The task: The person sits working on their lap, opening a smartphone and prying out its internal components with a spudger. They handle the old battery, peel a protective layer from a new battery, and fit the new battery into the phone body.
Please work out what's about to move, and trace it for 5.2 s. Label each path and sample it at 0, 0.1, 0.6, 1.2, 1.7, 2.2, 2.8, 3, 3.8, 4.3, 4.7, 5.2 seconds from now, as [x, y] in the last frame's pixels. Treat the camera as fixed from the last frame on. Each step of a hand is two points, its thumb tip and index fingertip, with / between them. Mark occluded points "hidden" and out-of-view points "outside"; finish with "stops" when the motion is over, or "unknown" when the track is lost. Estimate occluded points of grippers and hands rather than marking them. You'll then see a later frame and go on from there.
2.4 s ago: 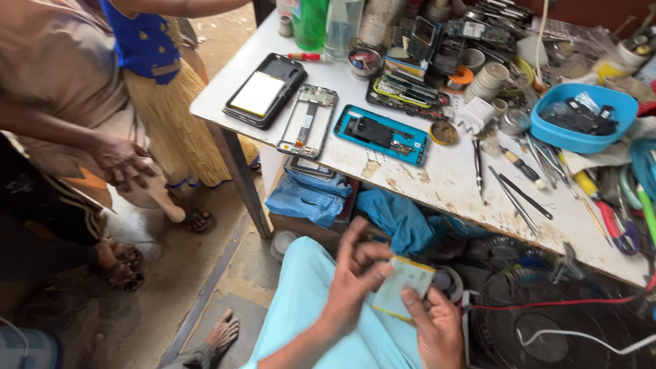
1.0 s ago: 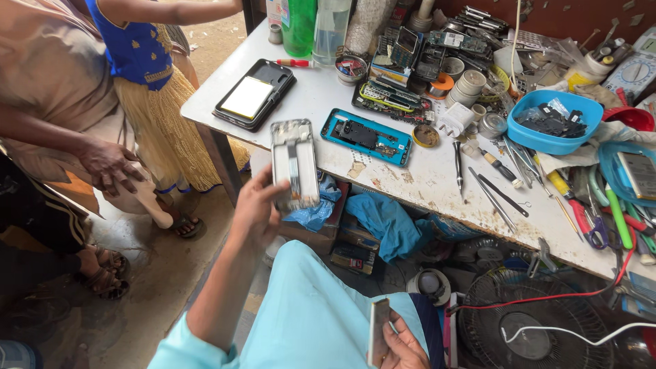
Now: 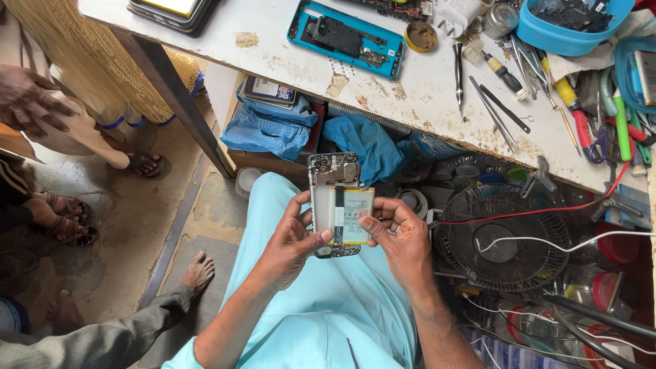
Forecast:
opened smartphone body: [333, 203] [337, 204] [341, 204] [348, 214] [351, 213] [351, 215] [351, 219] [351, 220] [354, 224] stops
yellow-edged phone battery: [352, 215] [346, 216] [342, 216] [347, 226] [350, 226] [350, 227] [352, 233] [353, 233] [356, 237] stops
left hand: [330, 234]/[323, 191] [332, 235]/[325, 192] [330, 231]/[328, 194] [336, 236]/[334, 208] [340, 236]/[338, 208] [340, 239]/[338, 211] [342, 240]/[339, 212] [345, 240]/[341, 211] [349, 243]/[342, 215] [353, 247]/[344, 215] stops
right hand: [364, 221]/[366, 204] [363, 222]/[363, 204] [360, 223]/[360, 209] [362, 209]/[384, 173] [365, 205]/[385, 175] [364, 205]/[387, 176] [367, 208]/[388, 182] [372, 207]/[392, 180] [373, 207]/[384, 185] [369, 210]/[376, 187] [364, 208]/[376, 181] [361, 207]/[377, 180]

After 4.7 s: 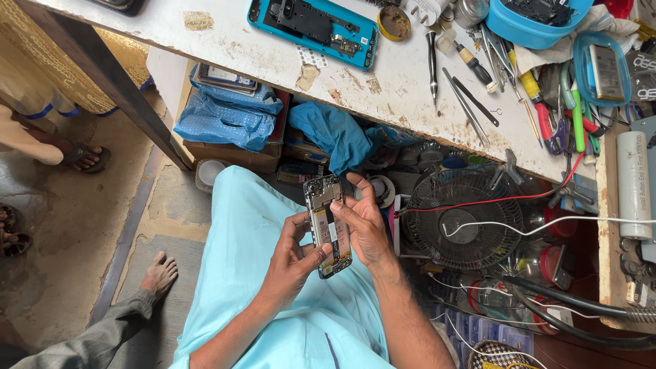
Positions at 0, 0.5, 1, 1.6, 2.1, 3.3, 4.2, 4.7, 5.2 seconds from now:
opened smartphone body: [328, 225] [329, 225] [327, 225] [327, 224] [326, 226] [334, 226] [318, 225] [322, 236] [361, 258]
yellow-edged phone battery: [331, 236] [331, 236] [329, 236] [329, 236] [327, 237] [338, 238] [319, 225] [325, 242] [361, 268]
white charging cable: [477, 353] [477, 353] [477, 353] [477, 353] [477, 353] [477, 353] [477, 353] [527, 366] [515, 348]
left hand: [328, 246]/[317, 214] [327, 246]/[318, 215] [328, 247]/[318, 217] [323, 245]/[316, 216] [326, 239]/[317, 214] [334, 235]/[320, 213] [327, 248]/[313, 213] [328, 266]/[323, 230] [366, 292]/[359, 242]
right hand: [336, 205]/[348, 175] [333, 204]/[349, 174] [330, 205]/[347, 175] [337, 206]/[352, 178] [330, 208]/[350, 185] [371, 217]/[367, 195] [428, 349]/[437, 341] [445, 333]/[463, 324] [474, 316]/[470, 306]

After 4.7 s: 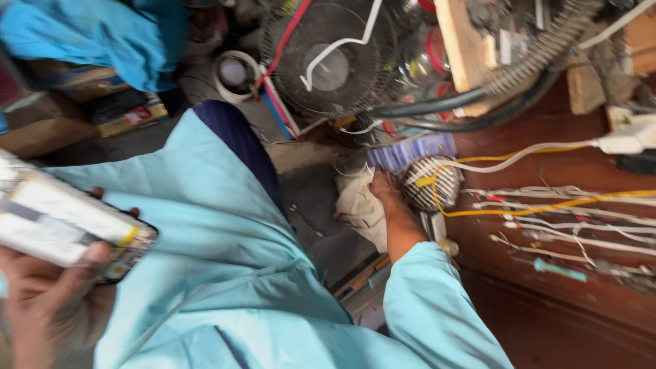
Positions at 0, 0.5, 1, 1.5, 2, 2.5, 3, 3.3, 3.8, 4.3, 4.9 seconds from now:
opened smartphone body: [56, 220] [171, 195] [175, 182] [239, 222] [135, 170] [130, 168] [124, 167] [109, 167] [100, 170] [96, 167] [107, 167]
yellow-edged phone battery: [70, 223] [181, 208] [183, 194] [240, 236] [147, 179] [141, 174] [137, 173] [126, 172] [120, 177] [118, 175] [129, 170]
white charging cable: [436, 167] [401, 175] [399, 202] [381, 233] [359, 202] [347, 204] [351, 221] [352, 223] [355, 227] [357, 238] [349, 235]
left hand: [99, 252]/[61, 207] [196, 235]/[166, 173] [193, 224]/[178, 154] [243, 265]/[234, 192] [169, 200]/[130, 151] [163, 192]/[124, 149] [162, 191]/[119, 152] [165, 193]/[105, 156] [173, 198]/[99, 165] [174, 196]/[99, 169] [188, 198]/[119, 165]
right hand: [360, 182]/[374, 161] [356, 164]/[350, 154] [362, 220]/[351, 211] [234, 184]/[206, 188] [248, 179]/[241, 158] [194, 213]/[202, 193] [196, 197]/[198, 200] [199, 197]/[200, 207] [206, 198]/[206, 210] [191, 225]/[187, 172] [204, 201]/[164, 178]

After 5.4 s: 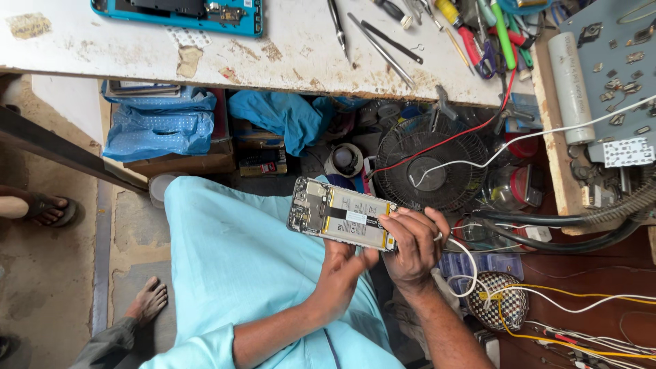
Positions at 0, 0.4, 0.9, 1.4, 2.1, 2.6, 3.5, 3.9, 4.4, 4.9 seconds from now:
opened smartphone body: [343, 214] [362, 234] [368, 246] [354, 218] [339, 219] [341, 222] [337, 224] [335, 222] stops
yellow-edged phone battery: [356, 218] [377, 236] [381, 247] hidden hidden hidden hidden hidden hidden hidden
white charging cable: [473, 288] [491, 300] [491, 304] [467, 287] [464, 288] [465, 291] [464, 292] [463, 290] [460, 289] [458, 287]
left hand: [370, 253]/[357, 213] [348, 252]/[339, 190] [344, 232]/[345, 227] [339, 212]/[337, 208] [324, 206]/[326, 200] [326, 209]/[326, 198] [325, 205]/[330, 199] [322, 204]/[327, 200] [319, 206]/[323, 203] [318, 202]/[320, 205]
right hand: [381, 225]/[384, 218] [401, 237]/[406, 236] [402, 244]/[411, 245] [366, 247]/[373, 234] [351, 253]/[352, 233] [352, 255]/[354, 238] [350, 258]/[352, 245] [348, 256]/[350, 242] [346, 258]/[346, 245] [344, 257]/[345, 246]

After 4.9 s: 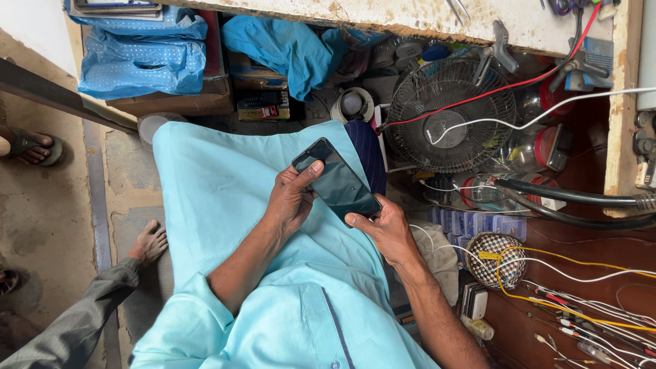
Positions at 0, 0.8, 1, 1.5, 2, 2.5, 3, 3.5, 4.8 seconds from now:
opened smartphone body: [336, 181] [334, 182] [337, 183] [338, 183] [338, 183] [337, 181] [338, 177] [339, 177] [395, 193]
white charging cable: [469, 255] [470, 257] [471, 257] [471, 256] [470, 253] [469, 253] [468, 250] [469, 250] [505, 276]
left hand: [324, 157]/[326, 160] [322, 158]/[326, 154] [324, 160]/[329, 155] [325, 162]/[331, 156] [325, 161]/[330, 156] [324, 158]/[325, 149] [324, 155]/[319, 148] [325, 156]/[323, 150] [269, 314]/[289, 286]
right hand: [348, 217]/[350, 204] [347, 217]/[349, 202] [349, 218]/[352, 203] [349, 220]/[351, 203] [349, 218]/[353, 200] [348, 216]/[351, 201] [348, 213]/[354, 198] [350, 212]/[355, 198] [431, 201]/[432, 206]

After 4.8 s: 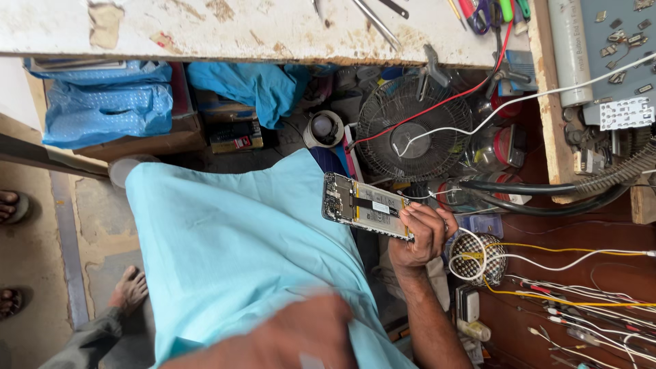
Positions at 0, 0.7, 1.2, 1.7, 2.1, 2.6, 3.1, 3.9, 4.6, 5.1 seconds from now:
opened smartphone body: [369, 208] [369, 208] [368, 207] [358, 221] [347, 226] [344, 226] [346, 227] [346, 228] [328, 201] [324, 202]
yellow-edged phone battery: [379, 210] [381, 211] [379, 210] [368, 222] [357, 227] [356, 227] [357, 228] [355, 229] hidden hidden
white charging cable: [479, 274] [480, 278] [479, 275] [473, 275] [460, 268] [457, 265] [457, 266] [457, 270] [458, 266] [455, 260]
left hand: [254, 346]/[271, 314] [137, 233]/[157, 237] [140, 277]/[132, 242] [320, 224]/[329, 169] [336, 222]/[332, 216] [334, 227]/[329, 219] [335, 225]/[333, 222] [335, 224]/[329, 214] [326, 182]/[316, 176] [316, 182]/[307, 169]
right hand: [403, 212]/[404, 216] [403, 214]/[405, 217] [402, 211]/[404, 216] [390, 221]/[395, 224] [375, 228]/[380, 229] [372, 228]/[378, 227] [373, 229]/[378, 231] [372, 232]/[377, 230] [336, 232]/[338, 215] [332, 232]/[334, 218]

